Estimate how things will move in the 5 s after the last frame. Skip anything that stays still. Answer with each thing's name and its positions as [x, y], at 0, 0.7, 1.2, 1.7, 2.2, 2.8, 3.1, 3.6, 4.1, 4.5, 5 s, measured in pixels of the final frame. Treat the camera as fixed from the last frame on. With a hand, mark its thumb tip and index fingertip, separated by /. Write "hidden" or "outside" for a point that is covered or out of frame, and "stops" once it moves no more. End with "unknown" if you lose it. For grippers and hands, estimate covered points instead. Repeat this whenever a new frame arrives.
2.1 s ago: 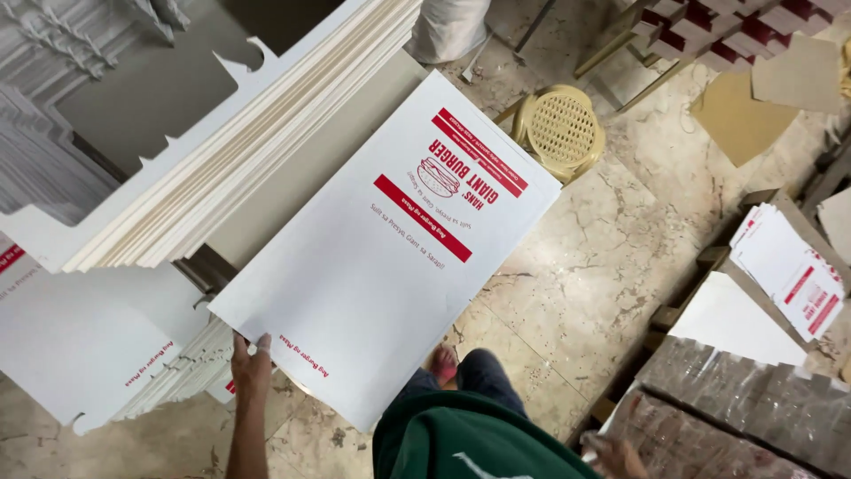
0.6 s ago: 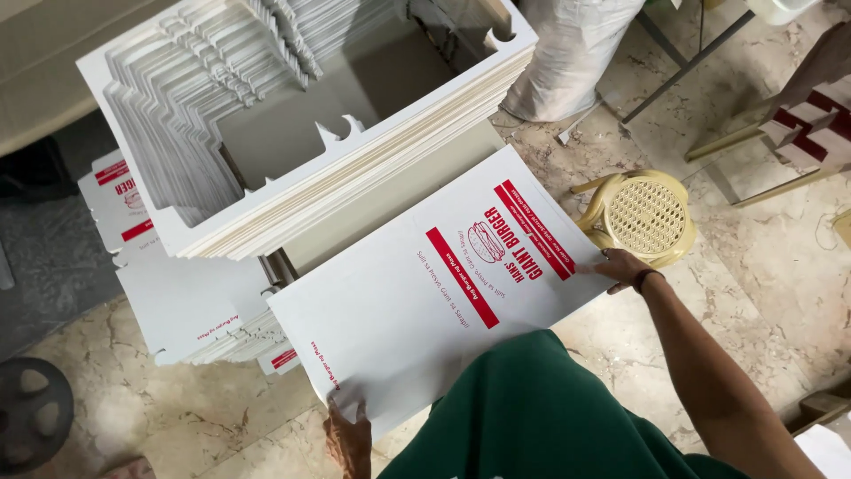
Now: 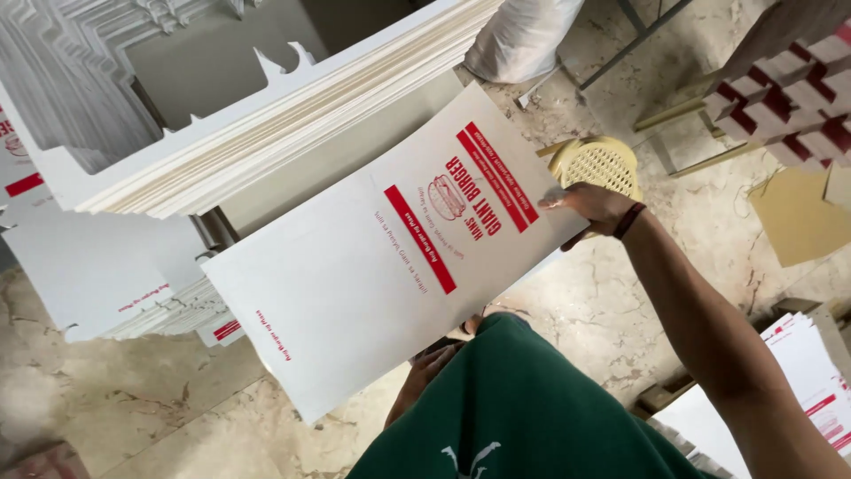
bunch of white die-cut Giant Burger box sheets: [392, 250] [414, 253] [399, 246] [399, 275] [403, 270] [417, 266] [403, 269] [398, 272] [389, 263] [397, 270] [403, 267]
left hand: [433, 341]/[455, 338] [387, 348]/[383, 337] [287, 385]/[279, 378] [292, 420]/[263, 413] [536, 265]/[483, 228] [527, 268]/[481, 221] [482, 209]/[463, 168] [475, 206]/[467, 159] [487, 242]/[486, 210] [486, 252]/[490, 213] [474, 339]/[468, 288]
right hand: [535, 201]/[538, 210] [589, 199]/[557, 220] [540, 237]/[536, 230] [550, 284]/[548, 282] [554, 271]/[549, 270] [552, 286]/[560, 316] [565, 260]/[555, 274] [515, 191]/[529, 203] [479, 193]/[515, 192] [517, 184]/[525, 194] outside

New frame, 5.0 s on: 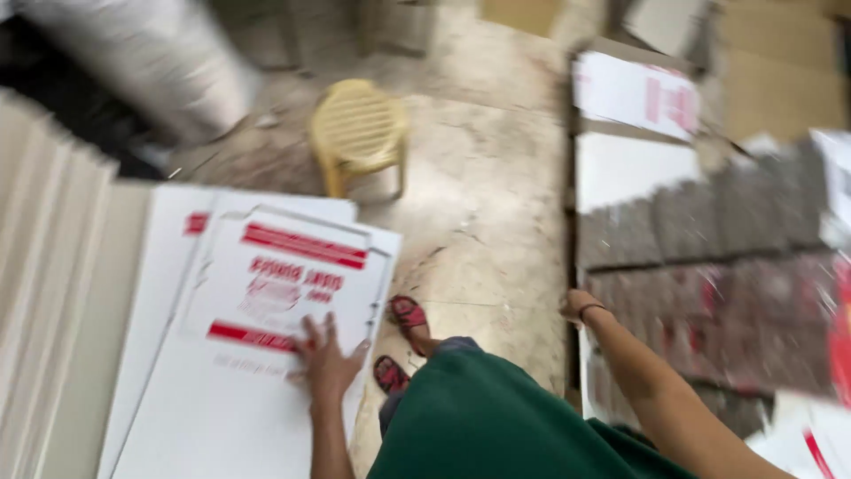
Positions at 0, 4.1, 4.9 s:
bunch of white die-cut Giant Burger box sheets: [253, 366] [255, 351] [284, 378]
left hand: [369, 343]/[328, 315] outside outside
right hand: [573, 311]/[570, 321] [512, 465]/[517, 467] outside

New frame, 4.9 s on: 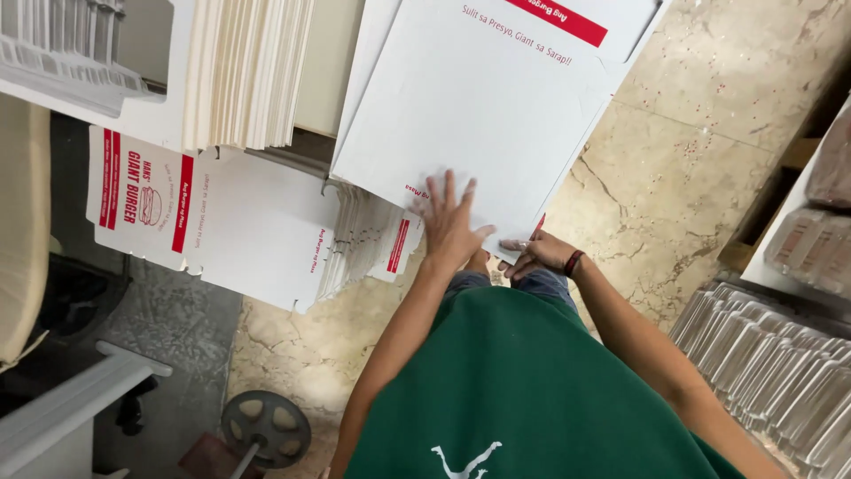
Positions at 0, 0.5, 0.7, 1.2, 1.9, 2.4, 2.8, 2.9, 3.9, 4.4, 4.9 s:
bunch of white die-cut Giant Burger box sheets: [499, 73] [500, 74] [497, 82] [494, 80] [503, 78] [507, 70] [510, 73] [514, 69] outside [521, 116] [487, 95]
left hand: [493, 233]/[474, 181] [489, 232]/[492, 164] [493, 236]/[491, 164] [482, 224]/[494, 165] [469, 215]/[480, 150] [456, 215]/[460, 133] [453, 18]/outside outside [478, 121]/[432, 66] [492, 252]/[483, 242] [491, 209]/[480, 208]
right hand: [503, 247]/[502, 249] [511, 250]/[516, 267] [509, 251]/[513, 265] [503, 243]/[507, 258] [495, 242]/[494, 246] [498, 242]/[503, 284] [543, 183]/[546, 187] [538, 177]/[542, 183] outside outside outside

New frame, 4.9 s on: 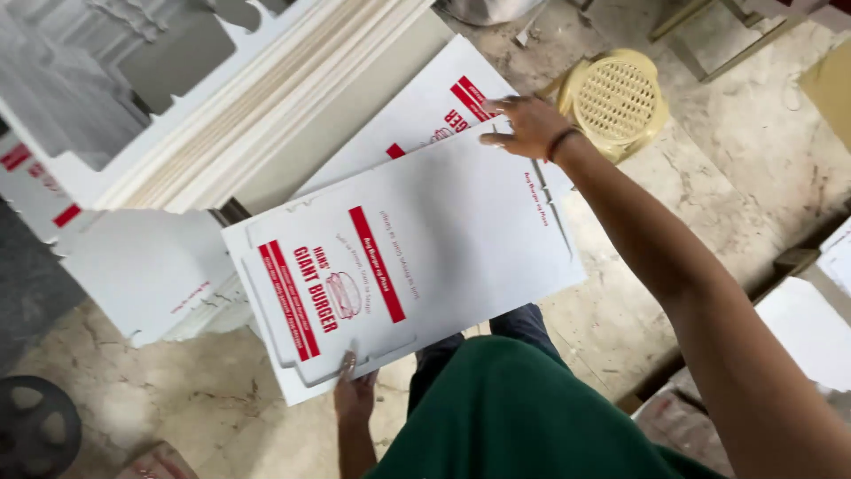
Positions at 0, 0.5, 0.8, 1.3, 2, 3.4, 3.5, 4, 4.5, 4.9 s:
bunch of white die-cut Giant Burger box sheets: [406, 255] [413, 242] [409, 234] [414, 228] [428, 205] [422, 216] [418, 213] [432, 231] [433, 228] [430, 224]
left hand: [353, 351]/[349, 343] [492, 309]/[482, 299] [555, 225]/[547, 180] [558, 226]/[546, 180] [569, 205]/[546, 157] [482, 258]/[483, 211] [460, 282]/[463, 230] [466, 288]/[462, 237] [461, 295]/[450, 242] [444, 295]/[449, 240]
right hand: [485, 138]/[489, 111] [559, 222]/[561, 225] [566, 213]/[572, 216] [569, 211]/[574, 239] [573, 200]/[576, 226] [567, 223]/[552, 252] [521, 265]/[508, 272] [485, 278]/[475, 299] [476, 285]/[476, 312] [461, 294]/[467, 325]

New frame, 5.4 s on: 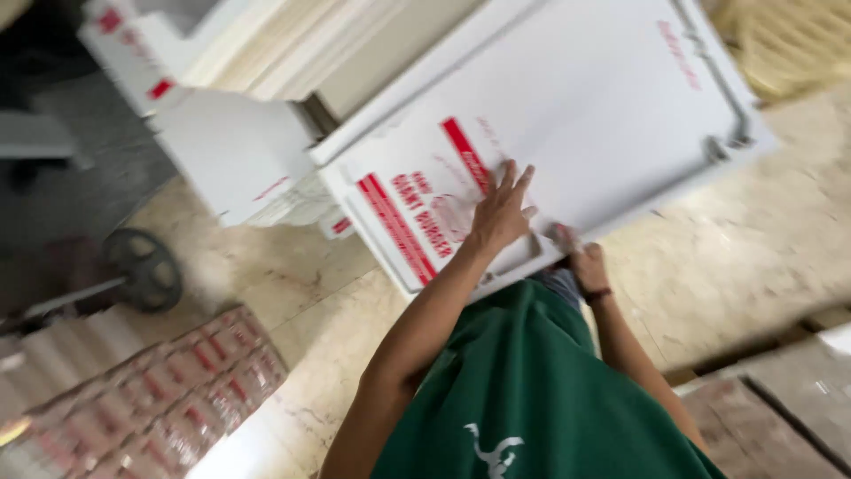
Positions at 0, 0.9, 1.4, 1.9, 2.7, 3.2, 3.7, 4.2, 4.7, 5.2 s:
bunch of white die-cut Giant Burger box sheets: [532, 140] [521, 148] [516, 153] [530, 149] [553, 129] [536, 142] [544, 130] [541, 137] [529, 143] [519, 148]
left hand: [529, 209]/[525, 165] [397, 250]/[389, 250] [401, 256]/[397, 270] [389, 267]/[385, 273] [295, 240]/[284, 231] [355, 244]/[348, 249] [277, 244]/[267, 236] [350, 257]/[350, 270] [401, 248]/[398, 267] [404, 256]/[365, 251]
right hand: [558, 251]/[561, 242] [748, 94]/[764, 90] [704, 32]/[712, 30] [729, 13]/[741, 8] outside outside outside outside [721, 8]/[745, 23] [703, 25]/outside

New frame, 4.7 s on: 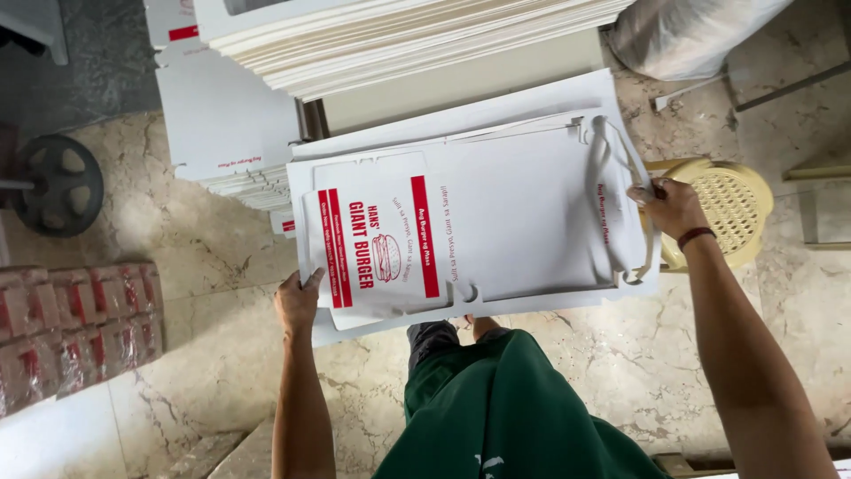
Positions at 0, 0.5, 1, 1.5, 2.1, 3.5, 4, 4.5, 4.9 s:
bunch of white die-cut Giant Burger box sheets: [463, 229] [454, 230] [459, 229] [461, 227] [457, 223] [456, 217] [448, 213] [451, 210] [449, 217]
left hand: [322, 273]/[313, 289] [322, 282]/[288, 263] [431, 175]/[429, 149] [424, 167]/[429, 160] [422, 166]/[427, 162] [437, 163]/[437, 155] [428, 159]/[433, 148] [450, 161]/[438, 141] [438, 162]/[441, 153]
right hand: [628, 190]/[641, 208] [614, 197]/[640, 181] [453, 163]/[453, 137] [438, 163]/[444, 149] [442, 165]/[443, 157] [445, 149]/[451, 152] [461, 138]/[467, 135] [465, 157]/[471, 154] [444, 145]/[460, 152]

